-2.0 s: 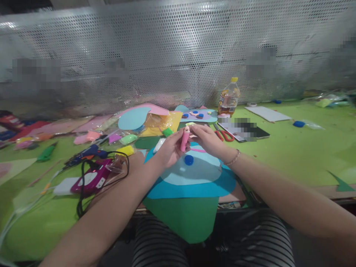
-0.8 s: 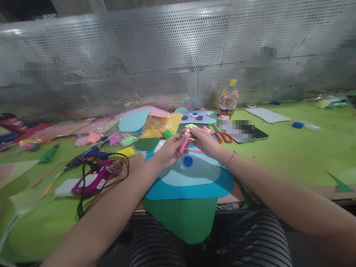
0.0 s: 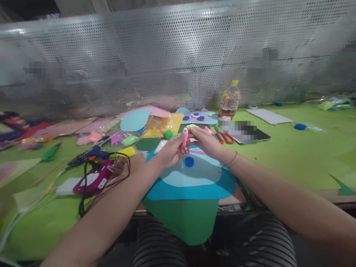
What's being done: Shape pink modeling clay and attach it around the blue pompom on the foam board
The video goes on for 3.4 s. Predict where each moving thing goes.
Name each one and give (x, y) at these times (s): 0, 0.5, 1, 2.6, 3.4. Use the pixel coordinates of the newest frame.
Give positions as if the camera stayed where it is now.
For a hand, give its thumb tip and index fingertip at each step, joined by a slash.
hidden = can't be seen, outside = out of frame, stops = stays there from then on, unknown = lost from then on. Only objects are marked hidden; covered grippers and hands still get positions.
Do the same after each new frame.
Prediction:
pink clay roll: (185, 142) (182, 140) (182, 142) (199, 150) (195, 159)
left hand: (187, 132)/(191, 138) (184, 130)/(188, 139) (187, 132)/(188, 143) (177, 147)/(177, 142) (180, 147)/(183, 144)
right hand: (191, 130)/(187, 134) (189, 132)/(185, 136) (186, 135)/(184, 138) (191, 143)/(189, 146) unknown

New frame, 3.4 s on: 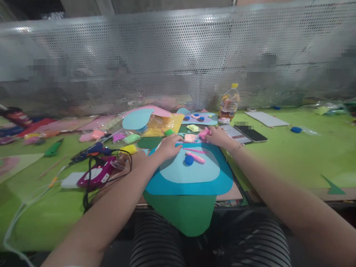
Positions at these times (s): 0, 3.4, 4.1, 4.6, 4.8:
light pink clay packet: (86, 137) hidden (178, 139) stops

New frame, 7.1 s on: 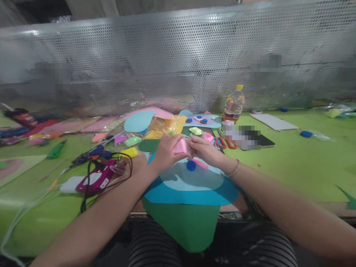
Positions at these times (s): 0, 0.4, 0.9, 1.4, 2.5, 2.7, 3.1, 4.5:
left hand: (191, 157)/(185, 138) (191, 156)/(185, 137) (192, 157)/(187, 137) (183, 145)/(181, 153) (183, 147)/(178, 150) (191, 156)/(184, 137) (190, 154)/(183, 138) (191, 157)/(187, 147)
right hand: (188, 144)/(190, 148) (189, 146)/(189, 148) (191, 149)/(193, 153) (187, 152)/(192, 156) (194, 146)/(199, 149) (192, 146)/(198, 150) (191, 144)/(187, 141) (189, 152)/(188, 152)

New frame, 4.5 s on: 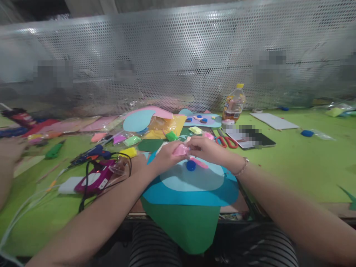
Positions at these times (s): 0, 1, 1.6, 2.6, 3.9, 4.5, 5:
light pink clay packet: (181, 150) (179, 146) (180, 148) hidden (151, 145) stops
left hand: (190, 157)/(187, 147) (188, 150)/(183, 148) (188, 152)/(182, 151) (171, 138)/(171, 131) (182, 151)/(185, 151) (188, 147)/(190, 148) (188, 147)/(187, 149)
right hand: (189, 152)/(188, 152) (191, 145)/(188, 147) (191, 143)/(189, 148) (187, 142)/(187, 141) (187, 145)/(185, 143) (187, 143)/(186, 147) (186, 148)/(181, 148)

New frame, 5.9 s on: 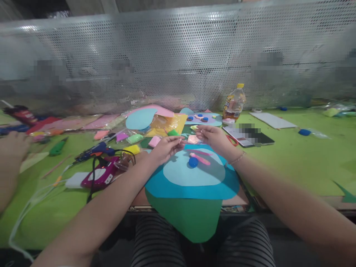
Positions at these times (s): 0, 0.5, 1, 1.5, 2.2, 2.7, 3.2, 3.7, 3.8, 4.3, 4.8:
small bit of pink clay: (186, 136) (186, 138) (187, 139) (186, 138) (185, 141) (186, 142) (187, 141) (187, 140) (188, 140) (187, 143) (187, 144)
left hand: (182, 141)/(184, 139) (174, 131)/(172, 138) (176, 137)/(176, 134) (183, 140)/(183, 142) (190, 143)/(189, 145) (189, 144)/(188, 147) (189, 143)/(187, 147) (188, 142)/(186, 146) (189, 143)/(187, 146) (189, 145)/(185, 148) (187, 147)/(187, 150)
right hand: (200, 131)/(198, 129) (194, 134)/(193, 135) (191, 139)/(191, 137) (191, 138)/(189, 139) (189, 145)/(182, 137) (188, 146)/(183, 137) (189, 146)/(184, 138) (190, 144)/(186, 135) (190, 144)/(185, 136) (189, 146)/(185, 135) (190, 149)/(184, 136)

